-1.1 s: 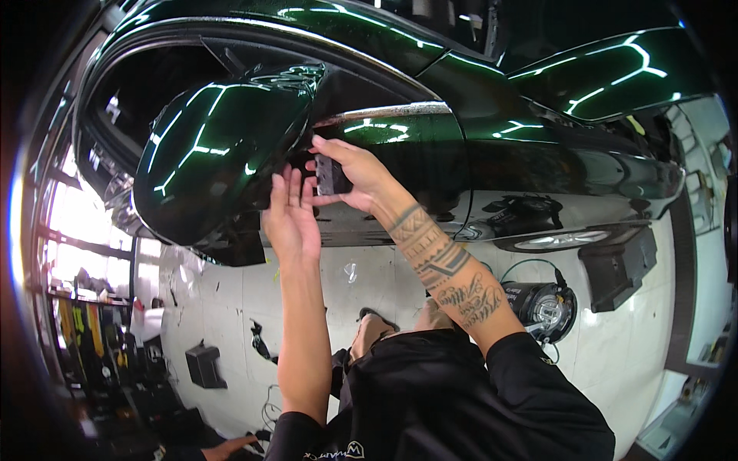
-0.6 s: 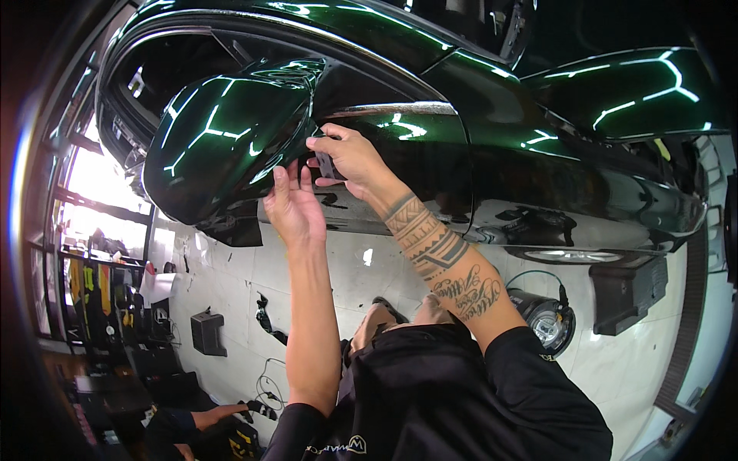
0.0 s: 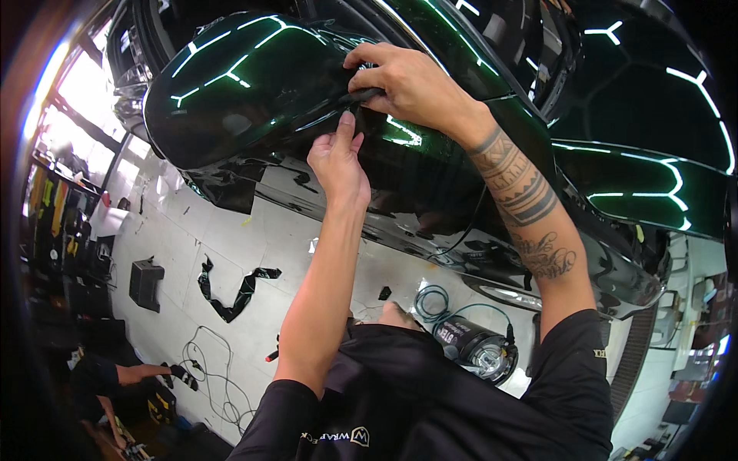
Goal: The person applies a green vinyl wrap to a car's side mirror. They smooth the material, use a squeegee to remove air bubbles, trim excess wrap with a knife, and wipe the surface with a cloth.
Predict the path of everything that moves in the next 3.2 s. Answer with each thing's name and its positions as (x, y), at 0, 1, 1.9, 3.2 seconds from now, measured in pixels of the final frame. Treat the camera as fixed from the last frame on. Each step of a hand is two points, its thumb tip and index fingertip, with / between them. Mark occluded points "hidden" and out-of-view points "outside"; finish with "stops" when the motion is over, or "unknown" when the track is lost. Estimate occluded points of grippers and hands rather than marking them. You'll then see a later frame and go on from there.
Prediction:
small dark squeegee: (368, 92) (394, 96) (398, 144) (325, 139)
left hand: (346, 116)/(344, 119) (347, 111)/(346, 122) (342, 119)/(341, 87) (327, 89)/(329, 37)
right hand: (372, 100)/(358, 89) (402, 91)/(399, 81) (392, 147)/(386, 121) (329, 113)/(324, 111)

